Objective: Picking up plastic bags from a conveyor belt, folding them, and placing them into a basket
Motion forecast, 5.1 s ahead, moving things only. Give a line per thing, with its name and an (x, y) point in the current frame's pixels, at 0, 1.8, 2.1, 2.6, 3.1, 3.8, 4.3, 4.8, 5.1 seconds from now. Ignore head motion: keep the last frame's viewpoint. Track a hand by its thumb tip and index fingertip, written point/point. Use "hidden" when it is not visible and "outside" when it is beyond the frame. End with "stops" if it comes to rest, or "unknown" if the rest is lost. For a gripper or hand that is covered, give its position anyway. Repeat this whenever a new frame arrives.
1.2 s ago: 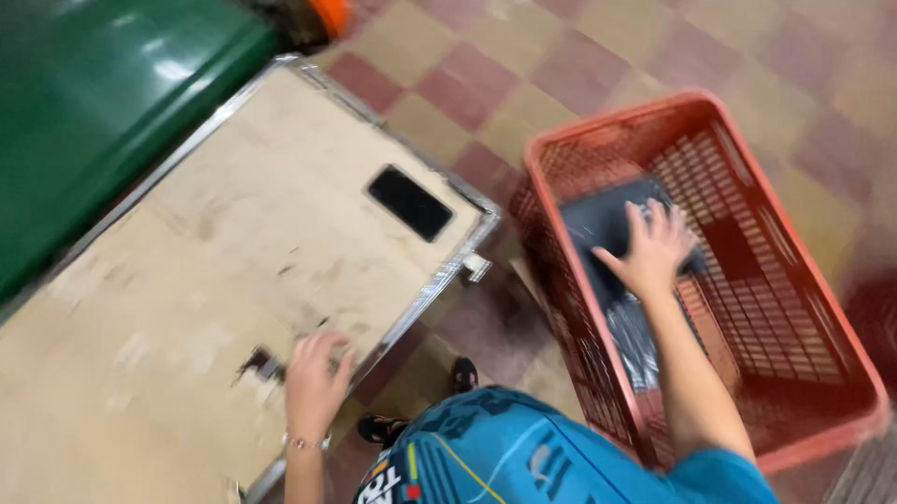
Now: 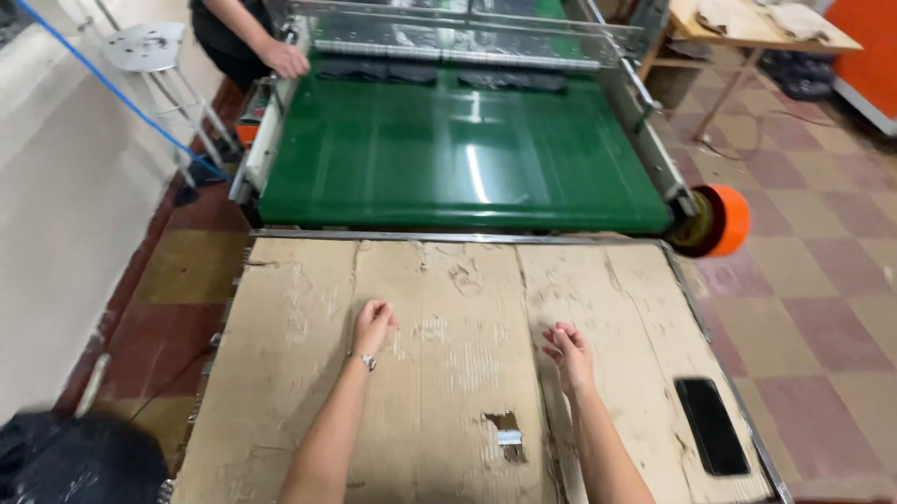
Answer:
dark grey plastic bag: (376, 67) (363, 366) (373, 331) (380, 316) (390, 309) (391, 305) (396, 326) (383, 364) (380, 370)
left hand: (391, 305)/(390, 306) outside/(272, 495) (298, 316)/(275, 286) (280, 438)/(272, 450) (291, 422)/(279, 414) (405, 337)/(392, 316) (267, 309)/(321, 310) (292, 359)/(277, 336) (283, 366)/(252, 341)
right hand: (557, 329)/(557, 324) (474, 478)/(484, 461) (459, 337)/(462, 334) (463, 364)/(462, 358) (476, 364)/(490, 358) (419, 249)/(437, 229) (467, 319)/(447, 306) (482, 391)/(464, 386) (464, 428)/(462, 390)

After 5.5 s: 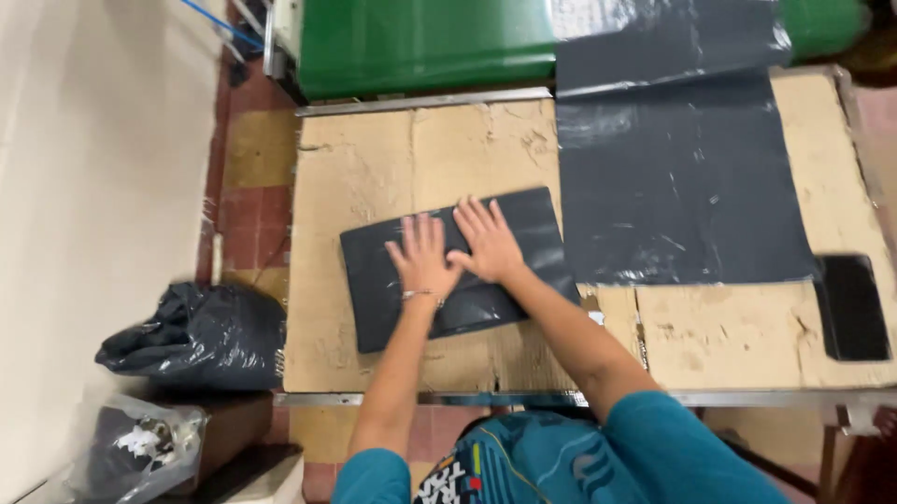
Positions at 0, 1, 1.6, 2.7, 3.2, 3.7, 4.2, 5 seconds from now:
dark grey plastic bag: (457, 269) (479, 278) (424, 284) stops
dark grey plastic bag: (676, 133) (676, 133) (676, 133) (675, 111) (719, 133) (732, 269) (631, 226) (633, 208)
left hand: (455, 258)/(438, 221) (407, 252)/(427, 277) (457, 262)/(447, 238) (641, 304)/(629, 254) (615, 301)/(616, 301) (715, 377)/(726, 360) (561, 171)/(541, 179) (627, 185)/(613, 174)
right hand: (445, 258)/(454, 210) (510, 312)/(498, 318) (726, 251)/(759, 239) (755, 230)/(775, 229) (867, 254)/(871, 239) outside (737, 142)/(748, 139) (721, 128)/(754, 107)

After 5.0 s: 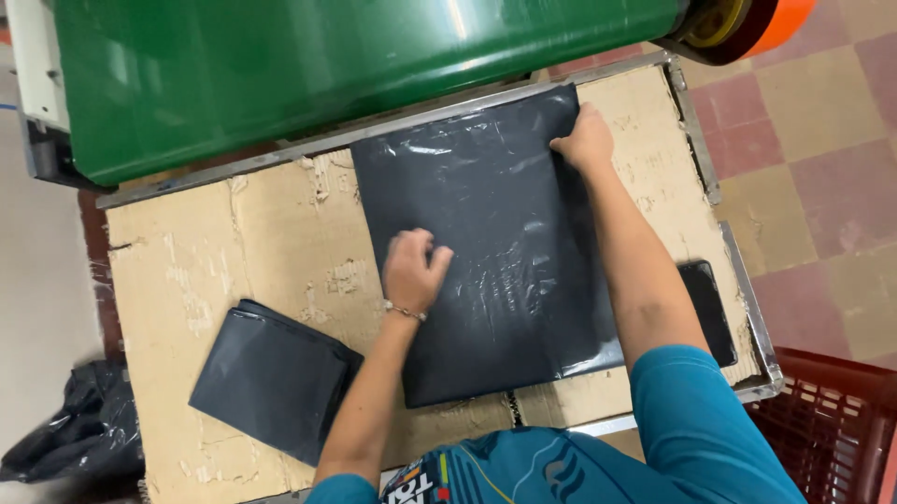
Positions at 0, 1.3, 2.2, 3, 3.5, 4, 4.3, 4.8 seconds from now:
dark grey plastic bag: (273, 381) (273, 381) (273, 381) (298, 361) (318, 351) (342, 431) (472, 450) outside
dark grey plastic bag: (484, 245) (490, 362) (566, 361) (181, 465) (235, 425) outside outside outside
left hand: (448, 248)/(432, 238) (453, 407)/(448, 393) (521, 286)/(500, 272) (187, 383)/(168, 380) (247, 338)/(225, 322) (297, 454)/(293, 445) (454, 478)/(402, 419) outside
right hand: (553, 145)/(580, 117) (512, 397)/(492, 365) (595, 375)/(587, 374) (330, 405)/(326, 395) (340, 389)/(358, 368) (362, 447)/(356, 439) outside outside

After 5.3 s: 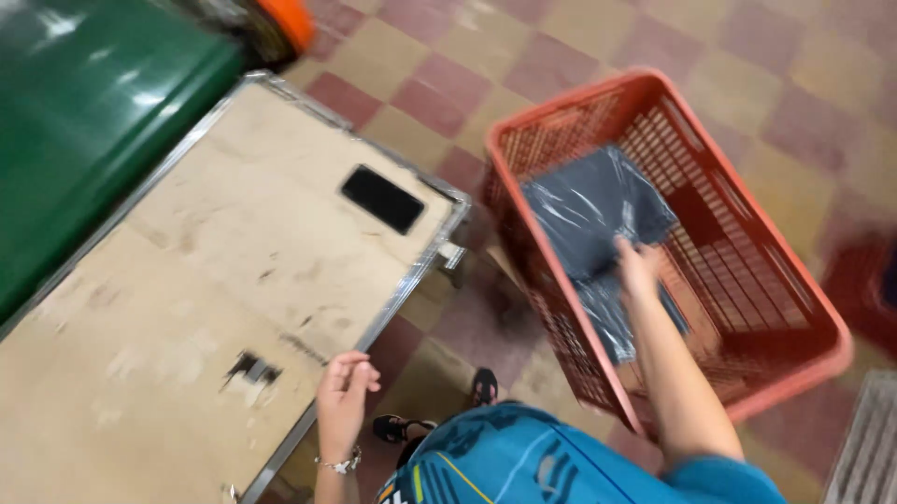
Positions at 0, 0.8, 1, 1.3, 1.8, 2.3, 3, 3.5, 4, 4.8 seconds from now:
dark grey plastic bag: hidden hidden outside outside outside outside outside (210, 184) stops
left hand: (363, 365)/(368, 359) outside outside outside (117, 459)/(129, 463) (46, 362)/(58, 360) outside outside outside outside
right hand: (618, 237)/(618, 243) (245, 357)/(247, 322) (251, 361)/(252, 323) (252, 360)/(250, 324) (200, 335)/(212, 304) (148, 234)/(154, 232) (130, 186)/(139, 201) (203, 410)/(200, 387) (154, 486)/(146, 486) (178, 393)/(177, 367)

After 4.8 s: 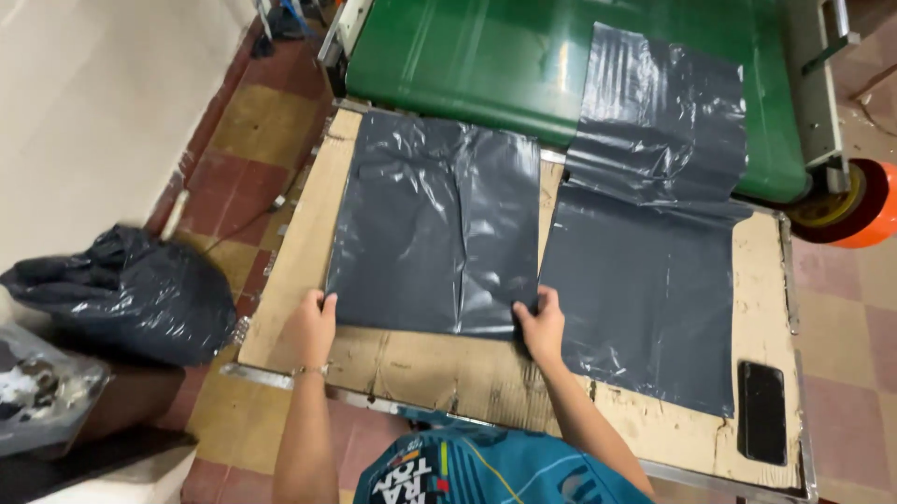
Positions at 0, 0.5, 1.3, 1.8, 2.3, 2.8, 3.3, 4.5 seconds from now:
dark grey plastic bag: (437, 227) (429, 236) (418, 219) (427, 222) (425, 224) (411, 261) (417, 273) (425, 343)
left hand: (332, 297)/(323, 301) (328, 303)/(318, 298) (440, 232)/(437, 200) (437, 218)/(426, 218) (421, 201)/(423, 206) (314, 196)/(360, 210) (349, 249)/(324, 216) (384, 308)/(392, 335)
right hand: (518, 305)/(535, 291) (525, 314)/(540, 296) (458, 235)/(455, 210) (505, 175)/(516, 157) (505, 175)/(533, 166) (500, 284)/(506, 275) (526, 304)/(510, 312) (444, 400)/(442, 405)

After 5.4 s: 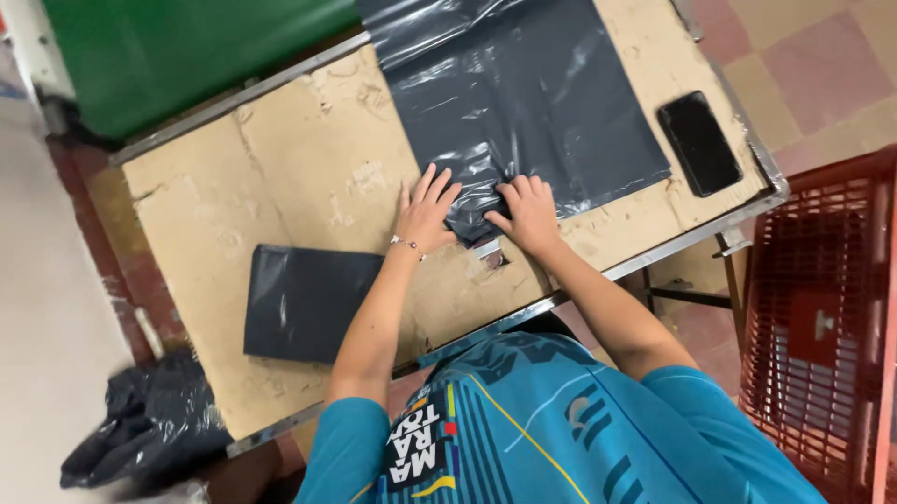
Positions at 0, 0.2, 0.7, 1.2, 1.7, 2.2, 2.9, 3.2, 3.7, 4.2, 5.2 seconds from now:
dark grey plastic bag: (512, 91) (505, 81) (525, 138) (519, 176) (480, 156) (483, 157) (504, 200) (499, 203) (501, 195) (531, 200) (598, 198)
left hand: (454, 238)/(458, 187) (445, 199)/(461, 190) (503, 263)/(517, 267) (378, 174)/(383, 154) (371, 138)/(365, 150) (443, 141)/(435, 127) (358, 154)/(410, 152) (401, 188)/(389, 183) (436, 270)/(398, 238) (537, 284)/(518, 281) (555, 220)/(528, 207)
right hand: (483, 216)/(498, 188) (488, 240)/(497, 230) (661, 169)/(642, 168) (691, 106)/(705, 65) (531, 46)/(546, 38) (523, 45)/(557, 24) (594, 113)/(600, 97) (612, 190)/(604, 184) (629, 211)/(610, 189) (523, 287)/(511, 255) (612, 223)/(609, 223)

